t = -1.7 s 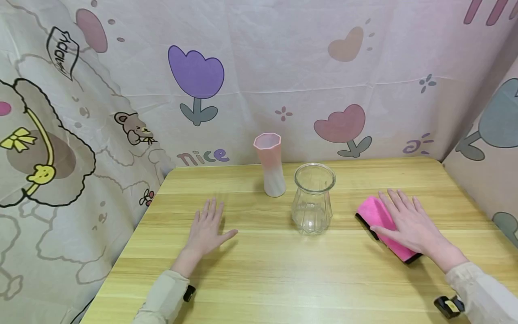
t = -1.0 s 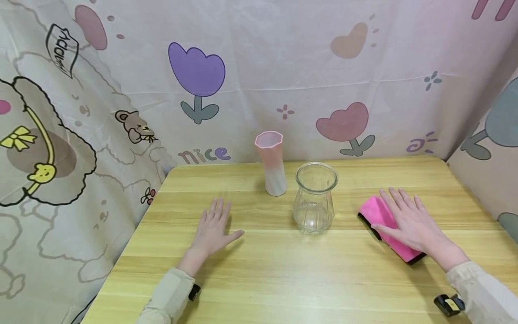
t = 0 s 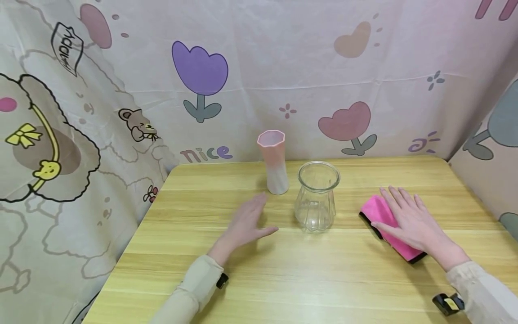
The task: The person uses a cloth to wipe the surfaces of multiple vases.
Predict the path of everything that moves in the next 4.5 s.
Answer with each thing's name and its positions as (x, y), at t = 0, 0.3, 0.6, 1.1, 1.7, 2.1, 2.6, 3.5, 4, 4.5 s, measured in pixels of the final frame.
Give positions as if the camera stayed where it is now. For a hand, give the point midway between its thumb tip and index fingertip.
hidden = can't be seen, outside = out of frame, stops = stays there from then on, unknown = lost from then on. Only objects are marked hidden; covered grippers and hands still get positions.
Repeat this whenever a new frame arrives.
pink cloth with black trim: (386, 224) (386, 224) (386, 224) (386, 224) (386, 224) (388, 229) (393, 224) (387, 227) (379, 218) (361, 207)
left hand: (268, 212) (284, 209) (295, 203) (304, 197) stops
right hand: (376, 207) (376, 206) (376, 204) (376, 200) (374, 199) (369, 208) (368, 215) (369, 208) (363, 197) (349, 189)

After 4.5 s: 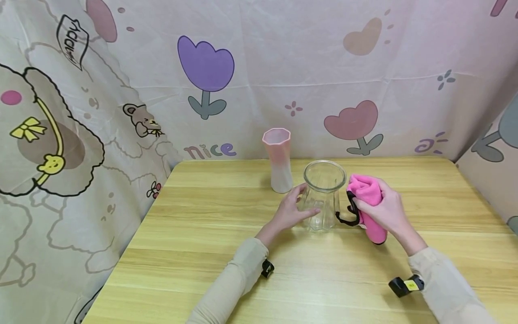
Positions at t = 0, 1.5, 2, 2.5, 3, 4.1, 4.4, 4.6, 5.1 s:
pink cloth with black trim: (367, 208) (349, 209) (351, 209) (361, 201) (352, 207) (359, 224) (362, 226) (361, 225) (357, 215)
right hand: (356, 189) (338, 186) (340, 189) (351, 181) (340, 188) (338, 208) (337, 213) (338, 213) (342, 194)

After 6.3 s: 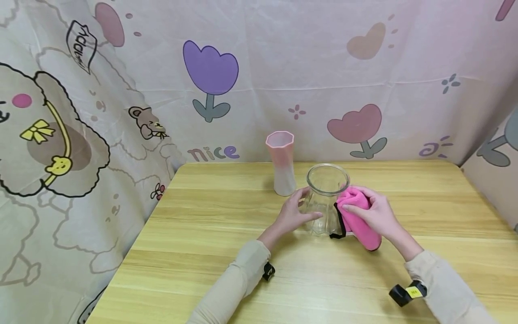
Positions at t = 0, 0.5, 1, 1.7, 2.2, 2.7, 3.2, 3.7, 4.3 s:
pink cloth with black trim: (358, 217) (363, 230) (368, 235) (361, 219) (366, 207) (374, 213) (371, 213) (371, 214) (367, 215)
left hand: (313, 202) (313, 202) (313, 202) (313, 202) (313, 202) (315, 201) (317, 204) (310, 204) (301, 203)
right hand: (344, 198) (341, 209) (342, 219) (344, 197) (355, 184) (364, 188) (361, 189) (360, 191) (356, 193)

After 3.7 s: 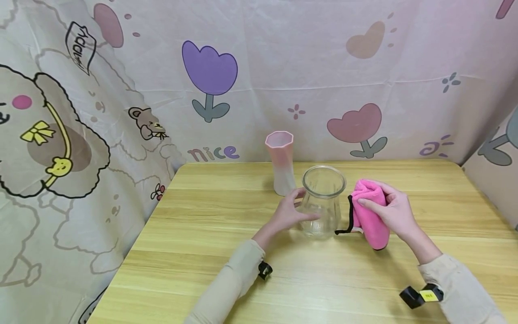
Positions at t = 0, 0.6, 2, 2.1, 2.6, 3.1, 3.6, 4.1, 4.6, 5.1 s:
pink cloth with black trim: (370, 213) (367, 215) (361, 235) (362, 235) (355, 216) (359, 210) (359, 229) (364, 236) (356, 215) (371, 214)
right hand: (360, 190) (355, 193) (335, 219) (335, 220) (340, 195) (345, 189) (335, 210) (336, 221) (343, 192) (361, 190)

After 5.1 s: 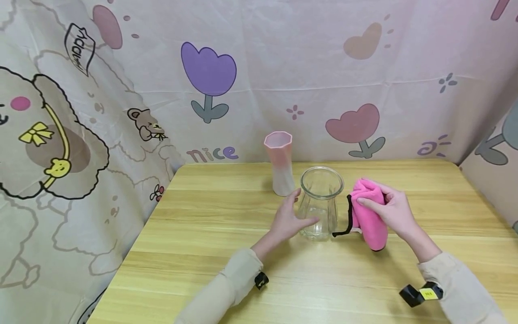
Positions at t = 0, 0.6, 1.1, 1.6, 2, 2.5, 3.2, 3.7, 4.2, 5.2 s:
pink cloth with black trim: (369, 213) (366, 214) (366, 217) (364, 220) (364, 215) (354, 205) (358, 231) (354, 220) (361, 202) (352, 223)
right hand: (359, 189) (355, 191) (356, 193) (353, 196) (353, 191) (342, 185) (332, 215) (334, 199) (349, 179) (332, 203)

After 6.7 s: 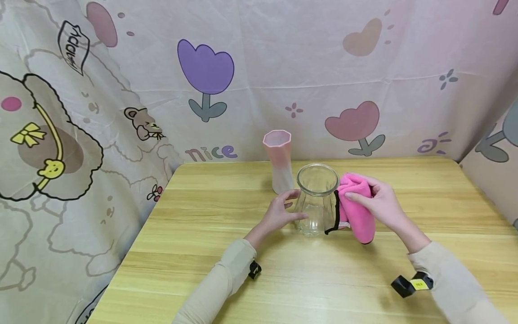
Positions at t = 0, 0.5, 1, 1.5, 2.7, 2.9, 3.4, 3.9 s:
pink cloth with black trim: (356, 208) (368, 212) (364, 214) (364, 214) (357, 207) (351, 207) (347, 219) (352, 231)
left hand: (300, 204) (306, 203) (310, 205) (301, 203) (296, 205) stops
right hand: (345, 184) (357, 187) (354, 190) (351, 190) (344, 186) (338, 186) (327, 200) (326, 217)

